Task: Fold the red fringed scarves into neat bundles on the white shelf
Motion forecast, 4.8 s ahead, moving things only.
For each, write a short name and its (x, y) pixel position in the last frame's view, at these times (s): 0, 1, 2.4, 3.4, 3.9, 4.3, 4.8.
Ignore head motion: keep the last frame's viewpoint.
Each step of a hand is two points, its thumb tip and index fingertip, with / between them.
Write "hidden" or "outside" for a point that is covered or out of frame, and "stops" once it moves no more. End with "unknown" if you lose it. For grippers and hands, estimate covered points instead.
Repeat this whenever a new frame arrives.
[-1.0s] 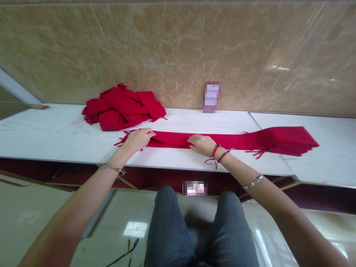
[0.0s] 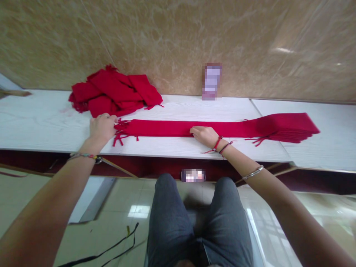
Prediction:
red fringed scarf: (219, 129) (218, 129) (204, 129) (206, 128) stops
left hand: (115, 126)/(117, 121) (149, 135)/(152, 125) (193, 122)/(193, 116) (198, 125)/(198, 121) (198, 125)/(199, 121) (200, 128)/(202, 119) (204, 131)/(203, 121)
right hand: (193, 133)/(190, 134) (194, 133)/(189, 134) (211, 128)/(209, 120) (216, 127)/(214, 121) (216, 127)/(215, 122) (211, 130)/(209, 122) (222, 127)/(220, 119)

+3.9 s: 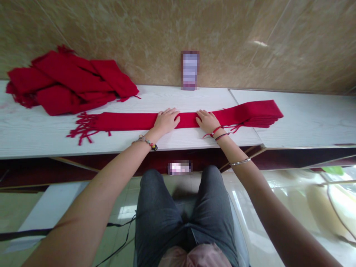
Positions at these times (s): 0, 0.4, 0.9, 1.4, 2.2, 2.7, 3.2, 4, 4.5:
left hand: (178, 117)/(179, 113) (181, 120)/(183, 111) (185, 123)/(184, 113) (184, 122)/(184, 113) (184, 121)/(184, 113) (183, 121)/(183, 113) (183, 121)/(183, 113) (199, 127)/(203, 118) (198, 117)/(201, 114)
right hand: (197, 118)/(196, 113) (192, 121)/(190, 113) (203, 118)/(201, 110) (206, 119)/(205, 110) (207, 122)/(205, 114) (199, 124)/(197, 115) (200, 124)/(200, 115) (219, 126)/(222, 117) (214, 127)/(208, 122)

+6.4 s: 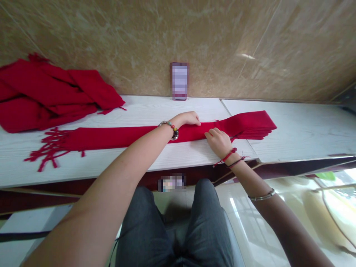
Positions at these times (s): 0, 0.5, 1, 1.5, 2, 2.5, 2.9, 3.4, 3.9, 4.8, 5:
red fringed scarf: (188, 132) (192, 124) (229, 121) (222, 126) (218, 128) (164, 131) (164, 131) (168, 130) (167, 131) (160, 128) (160, 128)
left hand: (198, 125)/(198, 127) (206, 112)/(207, 113) (267, 82)/(270, 82) (252, 131)/(263, 107) (242, 130)/(249, 115) (177, 129)/(182, 107) (173, 120)/(179, 99) (175, 121)/(176, 101) unknown
right hand: (208, 136)/(208, 140) (214, 125)/(212, 128) (283, 97)/(276, 92) (282, 115)/(276, 108) (263, 125)/(258, 115) (201, 122)/(195, 110) (198, 99)/(189, 93) (199, 115)/(198, 99) (201, 114)/(192, 103) (189, 94)/(181, 88) (193, 94)/(184, 89)

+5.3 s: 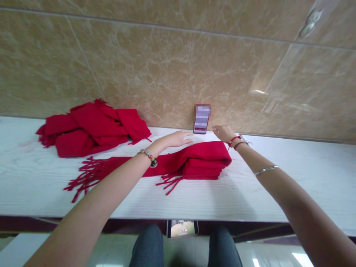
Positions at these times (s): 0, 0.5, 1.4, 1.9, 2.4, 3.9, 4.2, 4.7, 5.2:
left hand: (192, 142)/(194, 136) (191, 146)/(203, 143) (175, 162)/(189, 154) (208, 169)/(210, 144) (206, 166)/(210, 153) (205, 177)/(209, 159) (205, 178)/(208, 161) (197, 179)/(208, 172) (197, 169)/(203, 162)
right hand: (214, 131)/(211, 128) (218, 160)/(214, 137) (218, 163)/(204, 153) (218, 164)/(213, 146) (224, 163)/(212, 157) (213, 146)/(210, 142) (215, 147)/(209, 140) (216, 171)/(207, 158) (215, 165)/(205, 160)

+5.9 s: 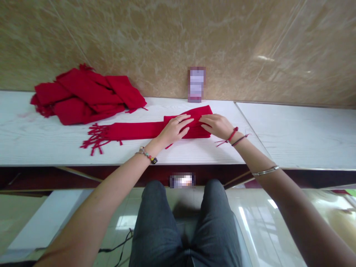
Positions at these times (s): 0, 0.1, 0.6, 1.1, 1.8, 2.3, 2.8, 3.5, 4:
red fringed scarf: (171, 126) (173, 126) (173, 127) (174, 127) (175, 127) (170, 127) (172, 127) (179, 125) (179, 124)
left hand: (189, 128)/(195, 120) (189, 128)/(195, 121) (188, 127)/(194, 118) (190, 130)/(192, 116) (191, 131)/(194, 117) (157, 139)/(158, 124) (178, 127)/(179, 113) (197, 126)/(200, 111) (197, 124)/(204, 115)
right hand: (203, 123)/(197, 123) (203, 123)/(198, 122) (203, 122)/(200, 115) (200, 117)/(198, 110) (203, 119)/(197, 113) (206, 123)/(198, 116) (206, 126)/(199, 117) (213, 121)/(210, 110) (211, 123)/(209, 111)

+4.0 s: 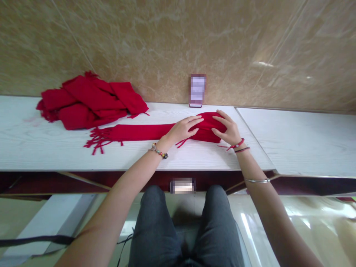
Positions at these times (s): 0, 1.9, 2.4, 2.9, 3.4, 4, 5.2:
red fringed scarf: (180, 130) (178, 131) (178, 131) (197, 131) stops
left hand: (198, 129)/(205, 121) (199, 132)/(202, 118) (199, 138)/(200, 118) (198, 142)/(201, 127) (190, 132)/(189, 124) (188, 140)/(190, 131) (186, 139)/(189, 139)
right hand: (212, 129)/(210, 117) (211, 125)/(205, 119) (204, 141)/(205, 120) (235, 136)/(226, 124) (207, 135)/(201, 124) (195, 137)/(192, 136) (207, 134)/(204, 136)

